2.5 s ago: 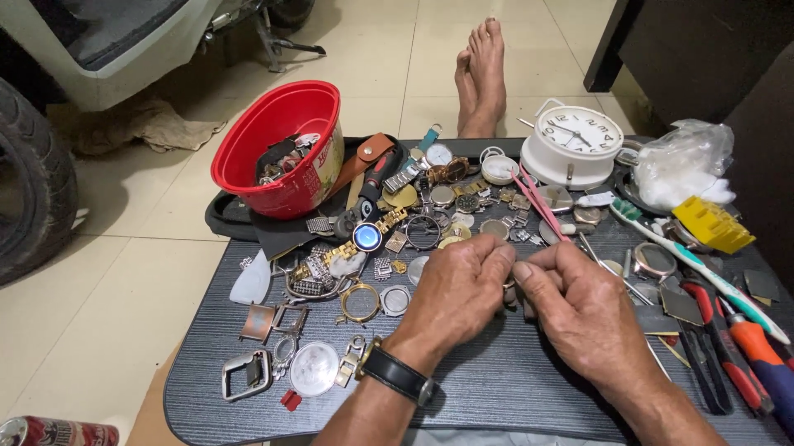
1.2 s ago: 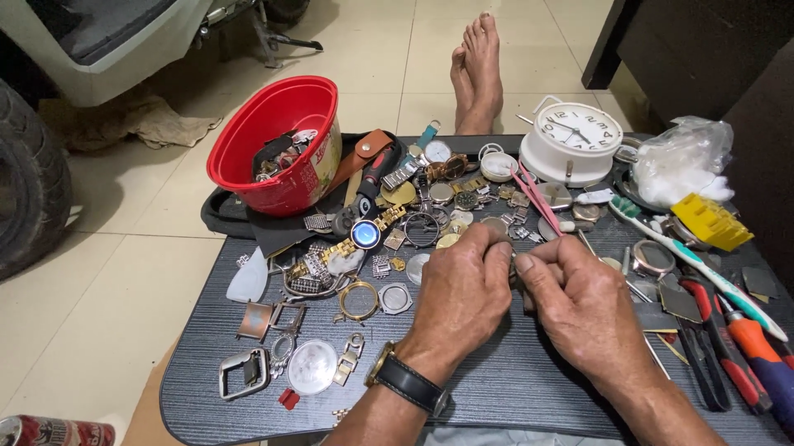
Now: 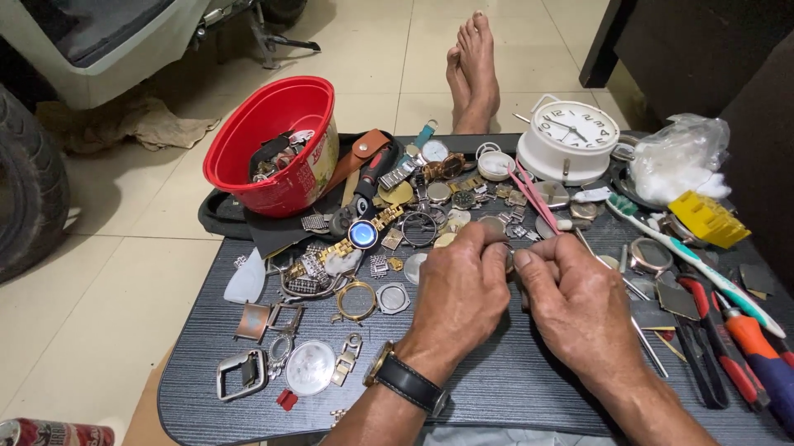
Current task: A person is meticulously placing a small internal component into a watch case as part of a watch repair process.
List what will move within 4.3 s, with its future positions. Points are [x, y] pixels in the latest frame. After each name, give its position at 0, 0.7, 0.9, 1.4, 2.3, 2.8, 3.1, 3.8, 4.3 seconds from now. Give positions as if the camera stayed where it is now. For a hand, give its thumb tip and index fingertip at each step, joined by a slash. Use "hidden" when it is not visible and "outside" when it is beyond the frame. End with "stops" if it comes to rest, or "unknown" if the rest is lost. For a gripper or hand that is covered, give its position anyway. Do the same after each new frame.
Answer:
small round metal watch case: [509, 260] [505, 258] [501, 252] [502, 250] [484, 241] [489, 242] [493, 244] stops
left hand: [495, 250]/[503, 238] [493, 246]/[499, 231] [488, 243]/[498, 230] [486, 242]/[499, 228] [488, 241]/[491, 221] [486, 257]/[498, 221] [491, 267]/[496, 224] [491, 255]/[501, 226] [492, 253]/[498, 228]
right hand: [524, 262]/[526, 273] [525, 261]/[527, 272] [524, 259]/[527, 273] [526, 257]/[529, 270] [535, 266]/[540, 238] [521, 263]/[519, 269] stops

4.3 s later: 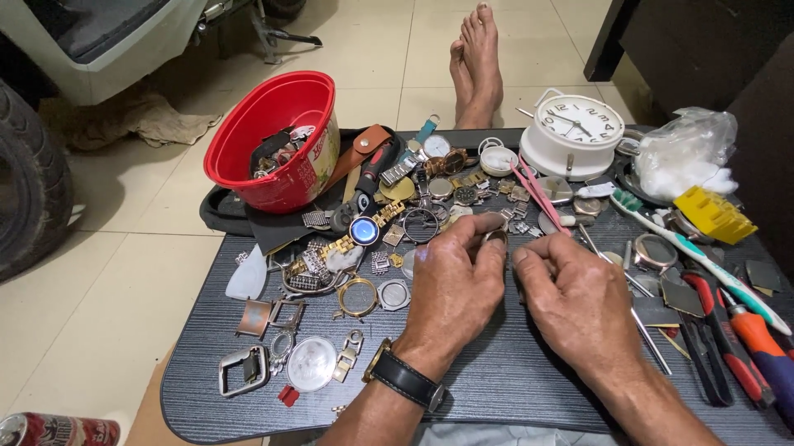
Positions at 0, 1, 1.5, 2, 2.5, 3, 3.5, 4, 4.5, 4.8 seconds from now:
small round metal watch case: [498, 240] hidden hidden hidden hidden hidden [502, 256] [508, 258] [499, 240] [501, 229]
left hand: [494, 248]/[500, 223] [504, 243]/[507, 238] [506, 244]/[509, 241] [502, 237]/[502, 232] [501, 243]/[506, 225] [495, 237]/[501, 226] [492, 239]/[503, 227] [499, 251]/[505, 237] [498, 250]/[502, 233] [497, 250]/[494, 218]
right hand: [525, 259]/[523, 268] [524, 261]/[524, 270] [525, 257]/[525, 266] [522, 263]/[523, 270] [522, 261]/[522, 270] [517, 265]/[519, 273] [531, 251]/[531, 258] [530, 258]/[526, 251] [534, 253]/[530, 249] [530, 254]/[525, 258]

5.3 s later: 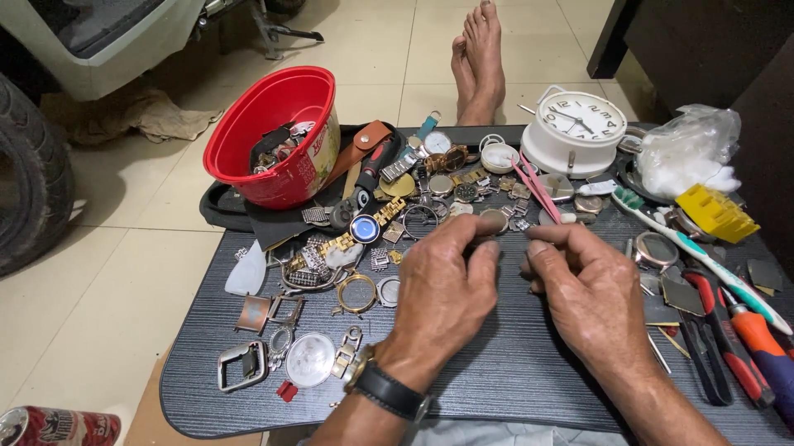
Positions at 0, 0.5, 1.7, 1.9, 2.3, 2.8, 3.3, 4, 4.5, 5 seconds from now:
small round metal watch case: [462, 233] [420, 242] [409, 254] stops
short thin grey tool: hidden [524, 250] [516, 264] [514, 261] [511, 254] stops
white and grey watch dial: hidden hidden hidden hidden hidden hidden hidden [614, 243] [583, 268] [578, 264]
left hand: [490, 250]/[501, 224] [438, 256]/[431, 223] [492, 262]/[493, 247] [522, 284]/[522, 274] [526, 281]/[522, 274] [526, 280]/[522, 275] [580, 317]/[577, 304] [580, 262]/[570, 238] [555, 264]/[563, 252] [588, 278]/[574, 253]
right hand: [537, 254]/[529, 240] [516, 264]/[517, 243] [540, 268]/[535, 249] [624, 258]/[619, 254] [636, 262]/[629, 251] [663, 299]/[660, 279] [652, 316]/[647, 280] [634, 259]/[635, 235] [614, 280]/[622, 272] [640, 267]/[618, 239]

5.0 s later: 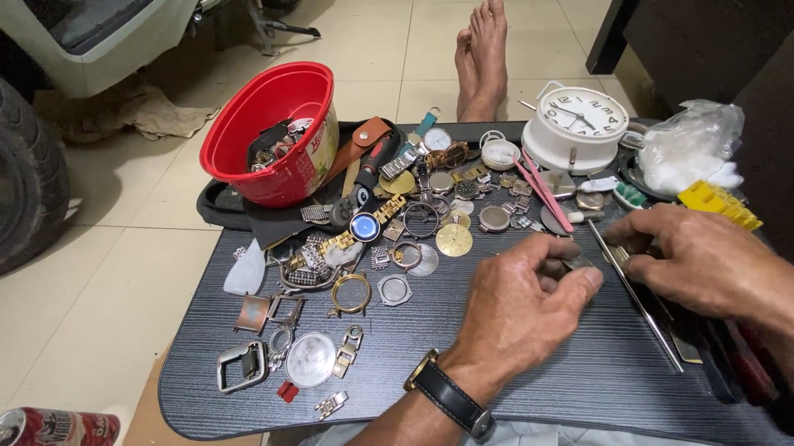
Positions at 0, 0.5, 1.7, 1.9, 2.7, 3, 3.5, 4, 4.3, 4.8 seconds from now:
white and grey watch dial: [579, 265] [604, 302] [604, 302] [604, 302] hidden hidden hidden hidden hidden hidden
left hand: [589, 278]/[574, 253] [602, 321]/[602, 287] [607, 331]/[606, 296] [603, 321]/[606, 291] [616, 269]/[607, 267] [621, 262]/[606, 268] [627, 273]/[606, 270] [628, 279]/[606, 269] [627, 280]/[609, 275] [626, 268]/[610, 268]
right hand: [640, 267]/[618, 238] [633, 270]/[621, 251] [639, 276]/[625, 252] [637, 277]/[616, 248] [652, 263]/[639, 239] [657, 277]/[666, 266] [667, 283]/[666, 260] [663, 288]/[673, 267] [661, 284]/[682, 260] [662, 275]/[691, 254]

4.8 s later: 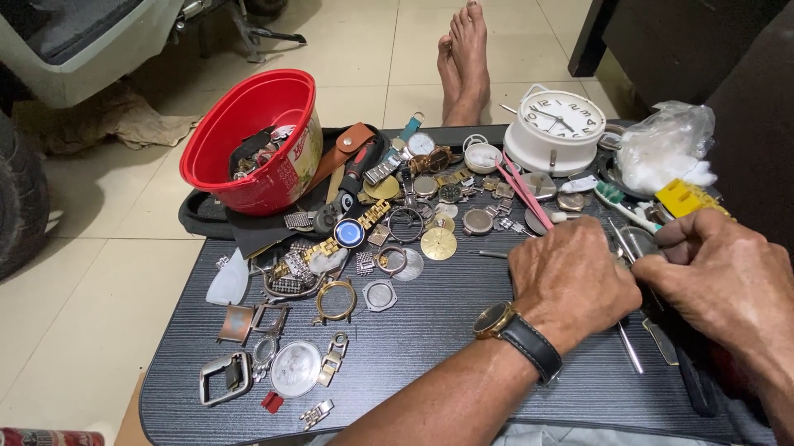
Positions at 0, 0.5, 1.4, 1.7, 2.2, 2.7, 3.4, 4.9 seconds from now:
left hand: [609, 268]/[593, 268] [620, 280]/[595, 275] [600, 278]/[588, 273] [600, 280]/[592, 266] [597, 276]/[588, 269] [600, 275]/[589, 260] [598, 275]/[588, 265] [483, 261]/[482, 234]
right hand: [645, 274]/[673, 252] [645, 274]/[660, 260] [635, 224]/[622, 207] [613, 230]/[597, 212] [608, 225]/[597, 205] [631, 229]/[621, 228] [598, 235]/[616, 227] [571, 278]/[564, 249]

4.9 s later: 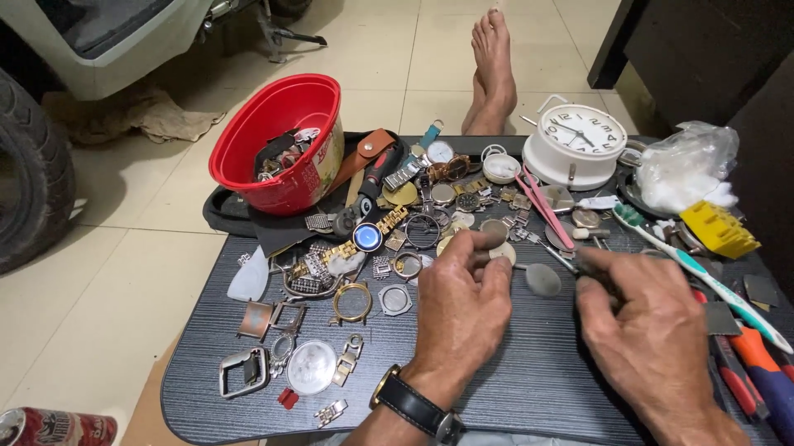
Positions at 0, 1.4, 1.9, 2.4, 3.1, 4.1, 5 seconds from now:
pale gold watch dial: [502, 254] [504, 256] [526, 287] stops
white and grey watch dial: [542, 280] [542, 280] [542, 280] [552, 274] [539, 258] [510, 257] [513, 264]
left hand: [503, 268]/[503, 241] [497, 271]/[502, 233] [502, 251]/[502, 256] [504, 261]/[510, 239] [536, 269]/[528, 262] [496, 263]/[507, 231] [497, 264]/[507, 235]
right hand: [591, 289]/[585, 259] [552, 266]/[568, 262] [590, 261]/[589, 237] [553, 289]/[574, 254] [551, 282]/[556, 258] [541, 280]/[542, 280] [533, 288]/[532, 292]

